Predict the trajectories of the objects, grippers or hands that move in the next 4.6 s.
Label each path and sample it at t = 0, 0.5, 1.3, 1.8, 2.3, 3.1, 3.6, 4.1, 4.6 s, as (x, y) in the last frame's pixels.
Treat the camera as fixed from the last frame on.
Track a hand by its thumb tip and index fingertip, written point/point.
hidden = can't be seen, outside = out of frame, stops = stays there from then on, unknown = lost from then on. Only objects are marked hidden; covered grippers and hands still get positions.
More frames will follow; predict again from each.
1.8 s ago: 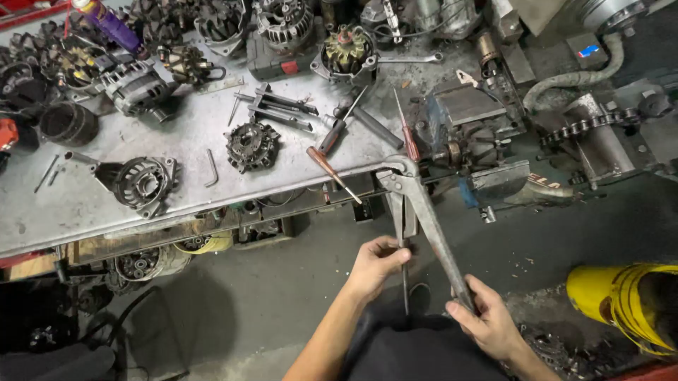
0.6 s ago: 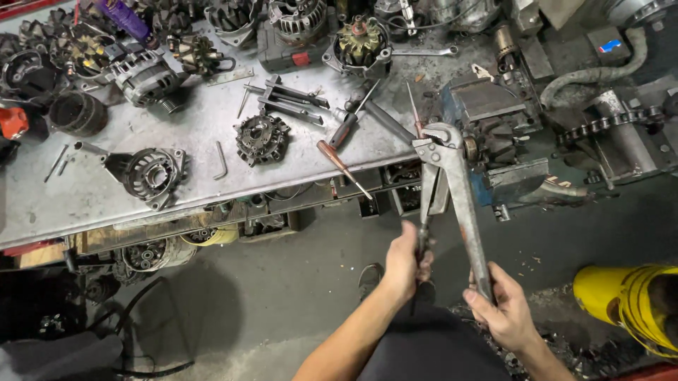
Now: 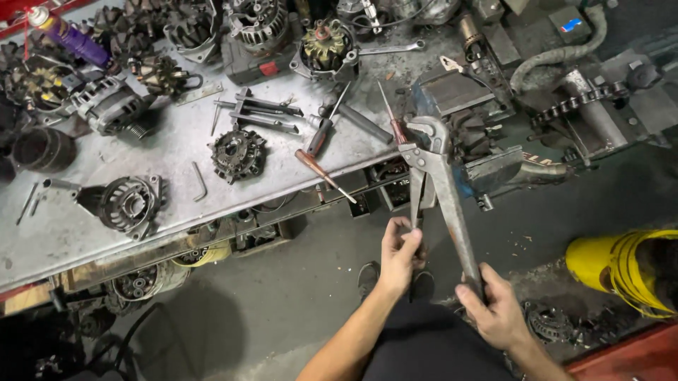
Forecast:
large steel pipe wrench: (448, 199) (449, 223) (469, 215) (435, 223) (461, 220) (462, 218) (458, 209) (463, 218) (466, 225)
left hand: (416, 233)/(410, 228) (426, 237)/(451, 235) (419, 235)/(450, 239) (411, 235)/(458, 236) (435, 223)/(467, 227) (449, 235)/(466, 247) (438, 228)/(456, 250) (422, 239)/(437, 237) (460, 253)/(449, 232)
right hand: (460, 292)/(466, 296) (470, 306)/(474, 298) (492, 303)/(491, 299) (469, 312)/(478, 300) (484, 304)/(491, 290) (489, 303)/(499, 289) (480, 297)/(482, 296) (491, 313)/(483, 309) (494, 322)/(488, 325)

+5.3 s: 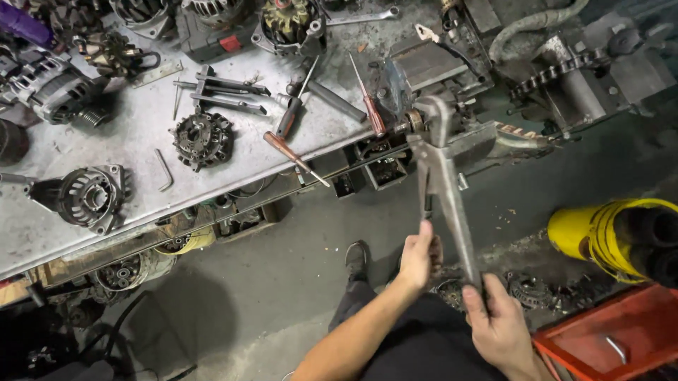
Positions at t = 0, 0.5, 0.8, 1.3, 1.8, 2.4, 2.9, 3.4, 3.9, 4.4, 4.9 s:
large steel pipe wrench: (449, 190) (429, 201) (434, 201) (424, 201) (431, 203) (434, 202) (432, 199) (423, 200) (425, 202) (428, 196) (416, 189)
left hand: (424, 223)/(428, 255) (391, 223)/(417, 257) (425, 221)/(441, 246) (439, 223)/(452, 240) (460, 247)/(447, 232) (464, 239)/(454, 231) (460, 239)/(452, 226) (449, 246)/(443, 233) (454, 251)/(447, 233) (452, 237)/(444, 216) (434, 216)/(416, 183)
right hand: (470, 295)/(470, 299) (454, 294)/(459, 299) (456, 289)/(461, 280) (452, 294)/(461, 272) (458, 294)/(468, 279) (454, 298)/(487, 250) (461, 306)/(448, 262) (446, 311)/(442, 252) (446, 312)/(453, 296) (439, 300)/(438, 294) (421, 266)/(422, 265)

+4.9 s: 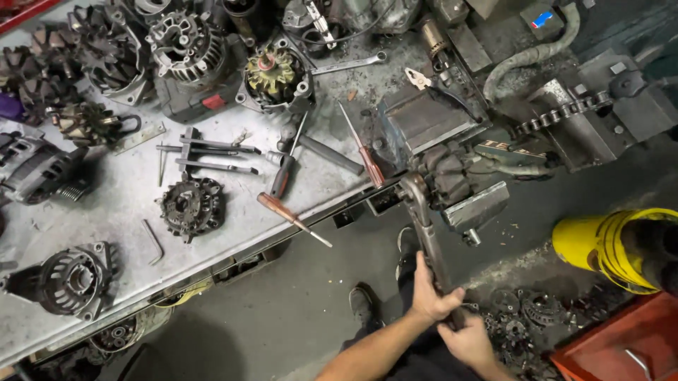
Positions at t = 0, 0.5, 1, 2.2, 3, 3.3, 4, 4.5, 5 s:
large steel pipe wrench: (430, 246) (424, 252) (451, 304) (446, 284) (441, 265) (445, 268) (444, 282) (446, 280) (476, 333)
left hand: (459, 290)/(432, 246) (456, 302)/(430, 252) (480, 341)/(472, 326) (473, 326)/(464, 319) (473, 319)/(465, 308) (509, 341)/(472, 314) (491, 358)/(475, 320) (488, 349)/(459, 296) (493, 353)/(463, 282)
right hand: (443, 324)/(444, 323) (435, 331)/(433, 325) outside outside outside/(468, 363) outside/(486, 333) outside/(475, 346) (319, 194)/(312, 186) (282, 185)/(282, 183)

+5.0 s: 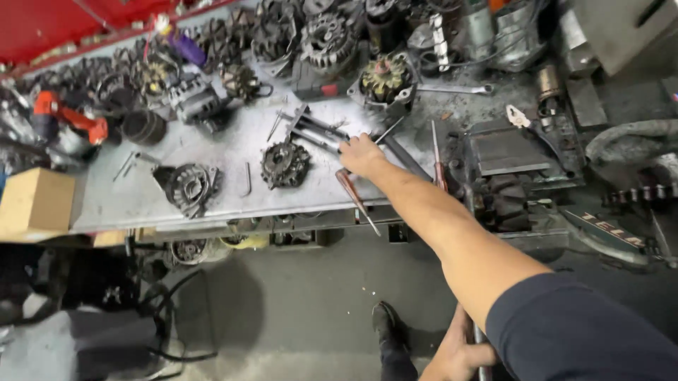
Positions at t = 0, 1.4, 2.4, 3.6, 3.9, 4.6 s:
large steel pipe wrench: (480, 333) (452, 287) (461, 297) (461, 294) (459, 292) (445, 288)
black and red handled screwdriver: (369, 146) outside (587, 315) (521, 307) (533, 249) (536, 262)
left hand: (490, 353)/(486, 287) (467, 361)/(469, 338) (476, 375)/(477, 346) (476, 374)/(474, 346) (471, 378)/(471, 347) (448, 354)/(453, 314)
right hand: (356, 159)/(356, 159) outside outside/(626, 322) (493, 300)/(507, 285) (516, 242)/(536, 240) (521, 252)/(547, 253)

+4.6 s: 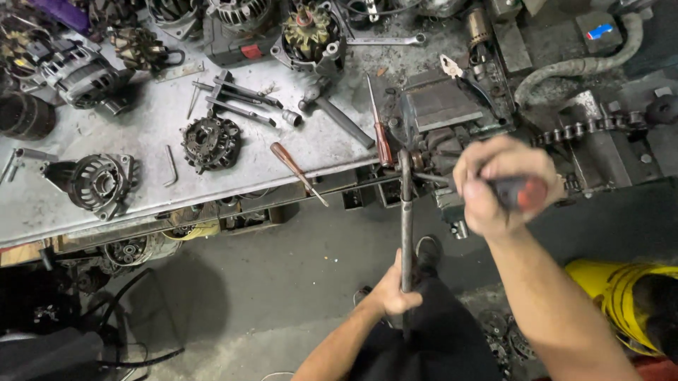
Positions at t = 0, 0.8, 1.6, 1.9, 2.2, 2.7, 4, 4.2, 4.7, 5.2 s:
large steel pipe wrench: (407, 235) (428, 245) (453, 258) (456, 258) (465, 266) (459, 273) (422, 261) (424, 255) (432, 263) (429, 268)
black and red handled screwdriver: (482, 187) (488, 213) (496, 198) (494, 194) (503, 205) (577, 357) outside outside (546, 204) (509, 192)
left hand: (416, 296)/(417, 258) (453, 319)/(457, 281) (513, 326)/(473, 289) (517, 308)/(508, 296) (508, 275)/(500, 330) (476, 263)/(522, 297) (437, 316)/(440, 291) (442, 312)/(445, 292) (446, 328)/(447, 302) (446, 328)/(450, 301)
right hand: (467, 180)/(492, 175) (499, 232)/(522, 206) (495, 184)/(515, 176) (493, 178)/(514, 173) (485, 185)/(513, 178) outside/(496, 380) outside outside (611, 193)/(595, 191) (524, 164)/(524, 160)

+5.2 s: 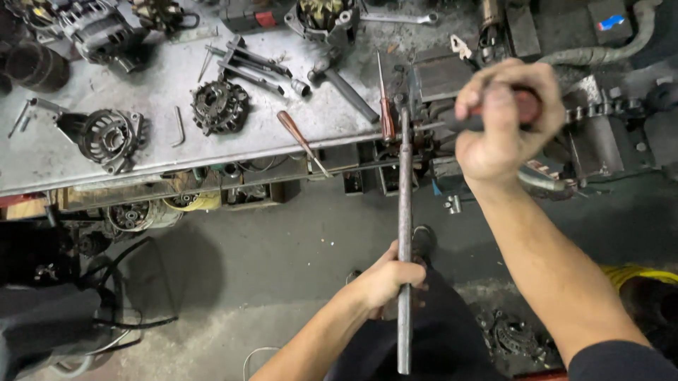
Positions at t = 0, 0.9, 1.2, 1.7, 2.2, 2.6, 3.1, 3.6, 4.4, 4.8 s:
large steel pipe wrench: (405, 220) (416, 222) (415, 219) (405, 216) (398, 213) (412, 213) (433, 217) (417, 229) (406, 223) (402, 215)
black and red handled screwdriver: (475, 119) (466, 107) (471, 107) (470, 124) (454, 81) (448, 267) (492, 299) (462, 329) (423, 325) (412, 321)
left hand: (415, 274)/(422, 253) (427, 267)/(429, 268) (425, 269)/(421, 255) (416, 267)/(414, 253) (407, 272)/(408, 256) (428, 259)/(413, 247) (442, 257)/(445, 243) (448, 287)/(432, 252) (421, 287)/(416, 254) (438, 279)/(424, 254)
right hand: (489, 87)/(490, 86) (452, 84)/(468, 86) (465, 73)/(478, 84) (475, 101)/(493, 102) (461, 51)/(475, 47) (418, 285)/(435, 222) (455, 314)/(464, 253) (436, 336)/(450, 289) (402, 334)/(419, 282) (398, 335)/(414, 290)

